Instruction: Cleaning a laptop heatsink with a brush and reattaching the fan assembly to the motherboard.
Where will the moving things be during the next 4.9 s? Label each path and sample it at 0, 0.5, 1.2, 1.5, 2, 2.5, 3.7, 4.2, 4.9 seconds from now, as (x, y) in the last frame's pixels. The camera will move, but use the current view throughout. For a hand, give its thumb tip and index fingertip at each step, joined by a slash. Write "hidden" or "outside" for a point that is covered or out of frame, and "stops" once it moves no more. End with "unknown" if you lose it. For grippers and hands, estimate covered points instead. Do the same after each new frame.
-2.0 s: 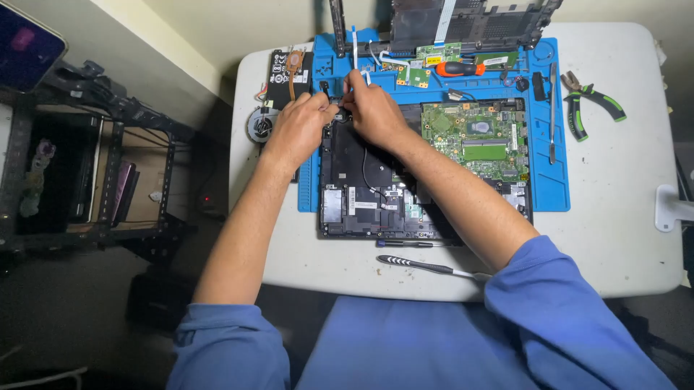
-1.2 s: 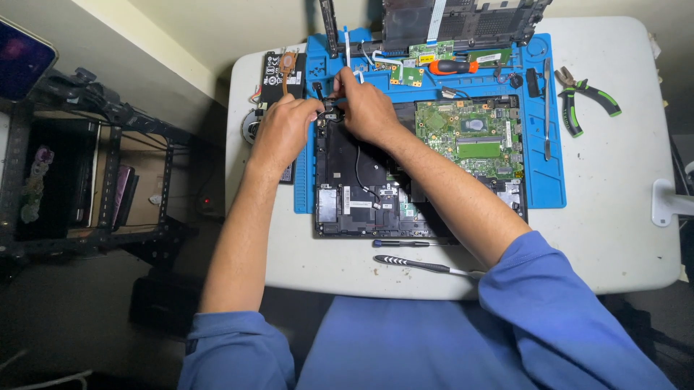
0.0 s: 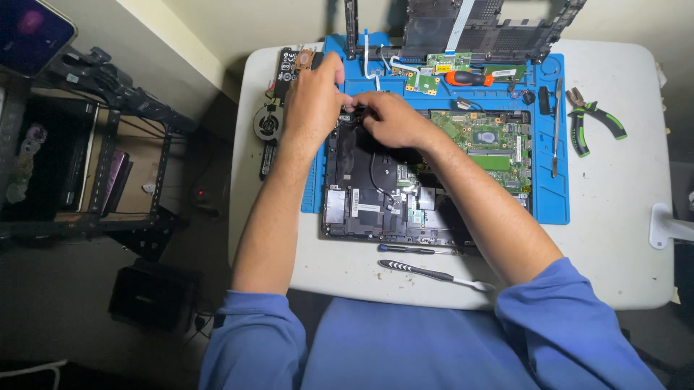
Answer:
thin white antenna wire: (372, 170) (373, 130) (392, 126) (392, 115) (392, 97) (368, 158) (364, 155) (359, 154) (352, 156)
thin black cable: (371, 165) (371, 160) (371, 160) (371, 160) (371, 160) (371, 160) (371, 160) (371, 160) (352, 172)
left hand: (337, 94)/(337, 84) (340, 101)/(342, 98) (335, 118)/(347, 113) (341, 116)/(349, 113) (335, 116)/(348, 113) (341, 113)/(349, 111) (351, 118)/(363, 113) (352, 119)/(361, 120) (330, 124)/(352, 122)
right hand: (372, 118)/(348, 112) (367, 110)/(365, 107) (376, 117)/(374, 114) (377, 107)/(377, 105) (409, 97)/(412, 84) (366, 131)/(368, 106) (374, 115)/(375, 109) (369, 121)/(372, 113) (372, 131)/(370, 129)

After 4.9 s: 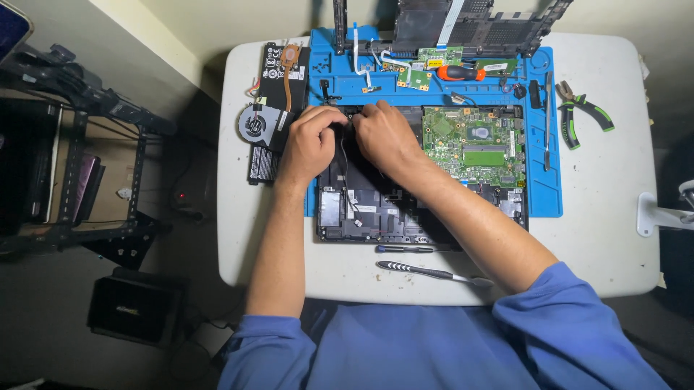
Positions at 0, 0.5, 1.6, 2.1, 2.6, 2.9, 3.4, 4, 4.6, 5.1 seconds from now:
thin white antenna wire: (345, 157) (346, 115) (355, 108) (351, 111) (353, 114) (360, 115) (366, 113) stops
thin black cable: (346, 173) (367, 159) stops
left hand: (322, 125)/(346, 123) (328, 118)/(344, 114) (335, 117)/(346, 113) (334, 120)/(346, 113) (332, 121)/(345, 113) (333, 120)/(347, 111) (337, 120)/(355, 112) (341, 121)/(359, 116) (329, 113)/(348, 108) (340, 121)/(357, 115)
right hand: (364, 130)/(362, 127) (370, 116)/(368, 112) (366, 109)/(367, 104) (358, 110)/(362, 106) (365, 117)/(363, 112) (372, 120)/(372, 115) (375, 115)/(374, 109) stops

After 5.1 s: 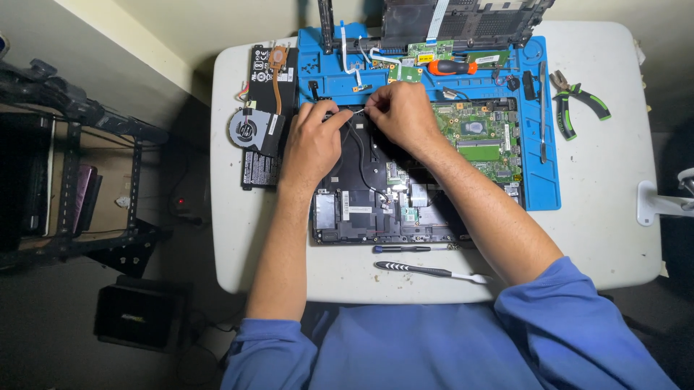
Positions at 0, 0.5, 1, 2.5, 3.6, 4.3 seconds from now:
thin black cable: (361, 158) (361, 158) (361, 158) (361, 158) (361, 158) (328, 139)
left hand: (331, 123)/(349, 116) (338, 128)/(353, 121) (342, 133)/(356, 120) (342, 137)/(357, 116) (316, 116)/(340, 102) (328, 127)/(332, 123)
right hand: (369, 110)/(369, 108) (370, 111)/(370, 108) (368, 109)/(369, 104) (377, 121)/(375, 120) (379, 135)/(383, 124) (362, 122)/(360, 120)

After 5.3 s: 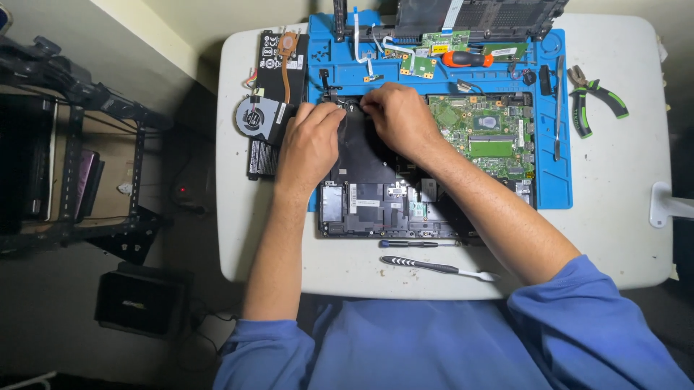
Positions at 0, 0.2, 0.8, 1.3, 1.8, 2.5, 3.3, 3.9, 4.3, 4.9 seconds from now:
thin black cable: (344, 130) (343, 134) (339, 126) (343, 126) (344, 131) (344, 142) (344, 155) (348, 135) (348, 135) (348, 152)
left hand: (335, 122)/(344, 117) (338, 125)/(345, 121) (331, 114)/(343, 109) (334, 114)/(344, 106) (334, 120)/(344, 106) (335, 124)/(342, 104) (355, 109)/(350, 100) (357, 106)/(358, 104) (354, 105)/(356, 106) (354, 112)/(357, 107)
right hand: (367, 110)/(365, 104) (365, 105)/(361, 100) (367, 101)/(364, 96) (366, 102)/(365, 97) (367, 104)/(364, 101) (369, 102)/(362, 109) (369, 100)/(369, 100) (381, 101)/(381, 96) (383, 107)/(384, 103) (388, 100)/(380, 109)

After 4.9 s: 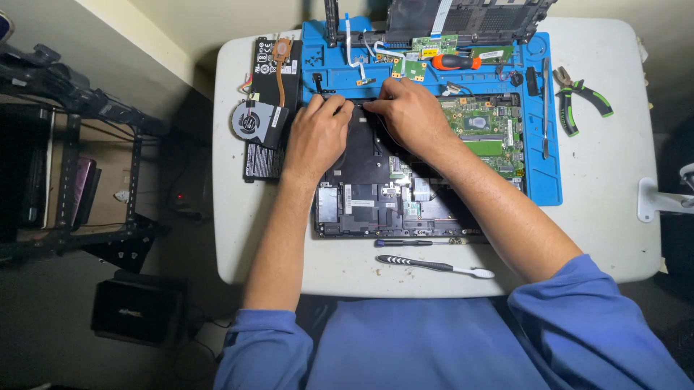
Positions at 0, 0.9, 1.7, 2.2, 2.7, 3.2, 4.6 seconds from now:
thin white antenna wire: hidden hidden hidden (371, 111) (373, 111) (371, 110) (385, 128)
thin black cable: (343, 154) (347, 153) (346, 149) (349, 150) (350, 149) (360, 106) (380, 134)
left hand: (347, 114)/(350, 110) (353, 107)/(355, 104) (356, 104)/(358, 99) (353, 103)/(363, 102) (354, 105)/(365, 105) (344, 101)/(353, 92) (337, 109)/(334, 98)
right hand: (381, 103)/(372, 112) (378, 111)/(379, 112) (381, 113)/(373, 111) (380, 119)/(376, 113) (382, 123)/(382, 118) (382, 117)/(381, 111) (366, 106)/(364, 99)

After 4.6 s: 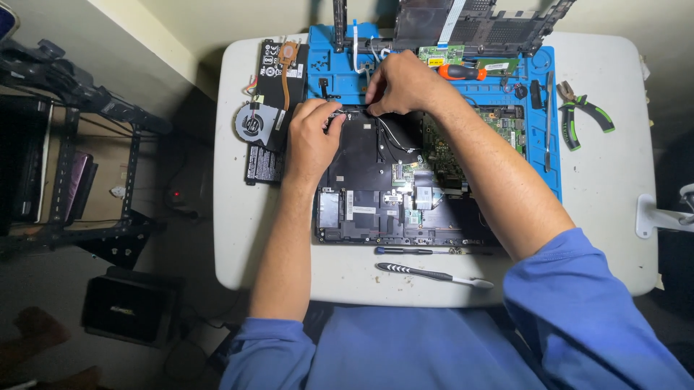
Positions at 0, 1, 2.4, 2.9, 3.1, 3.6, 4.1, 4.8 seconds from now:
thin white antenna wire: (390, 135) (403, 147) hidden (387, 132) (387, 130) (383, 123) (387, 130) (385, 132)
thin black cable: (385, 141) (388, 152) hidden (385, 140) (386, 140) (378, 129) (382, 136) (381, 138)
left hand: (343, 115)/(341, 104) (339, 116)/(344, 109) (340, 114)/(344, 110) (339, 113)/(344, 112) (342, 116)/(348, 112) (354, 121)/(360, 115) (366, 131)/(379, 128) (367, 132)/(377, 132)
right hand: (371, 113)/(370, 106) (355, 110)/(353, 107) (359, 107)/(361, 112) (392, 107)/(390, 100) (397, 112)/(398, 109) (390, 139)/(390, 127) (399, 140)/(400, 127) (395, 153)/(404, 152)

